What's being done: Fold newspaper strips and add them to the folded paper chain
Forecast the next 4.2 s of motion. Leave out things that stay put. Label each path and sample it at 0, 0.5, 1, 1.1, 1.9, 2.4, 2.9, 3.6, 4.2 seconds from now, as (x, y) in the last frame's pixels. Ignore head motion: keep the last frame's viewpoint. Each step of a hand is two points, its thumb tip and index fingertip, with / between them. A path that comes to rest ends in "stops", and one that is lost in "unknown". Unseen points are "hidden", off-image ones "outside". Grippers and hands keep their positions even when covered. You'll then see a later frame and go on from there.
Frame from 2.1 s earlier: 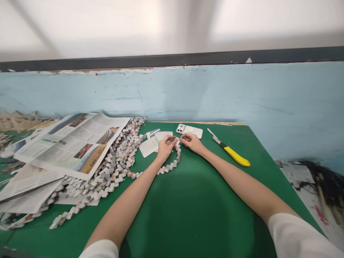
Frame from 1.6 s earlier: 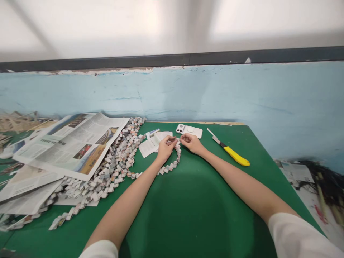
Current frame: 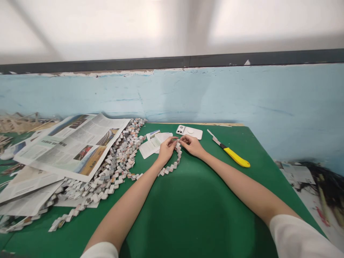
left hand: (178, 141)/(179, 139) (179, 140)/(178, 138) (179, 141)/(179, 139) (179, 141)/(177, 139) (179, 141)/(175, 145) (180, 141)/(175, 144) (179, 141)/(179, 139) (179, 143)/(181, 140) (179, 141)/(179, 139)

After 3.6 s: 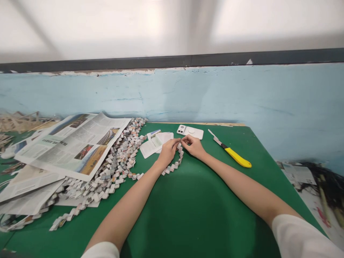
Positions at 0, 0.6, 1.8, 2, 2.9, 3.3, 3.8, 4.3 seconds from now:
left hand: (179, 142)/(182, 140) (179, 141)/(180, 139) (179, 141)/(176, 145) (179, 142)/(177, 146) (179, 141)/(177, 143) (177, 139)/(174, 137) stops

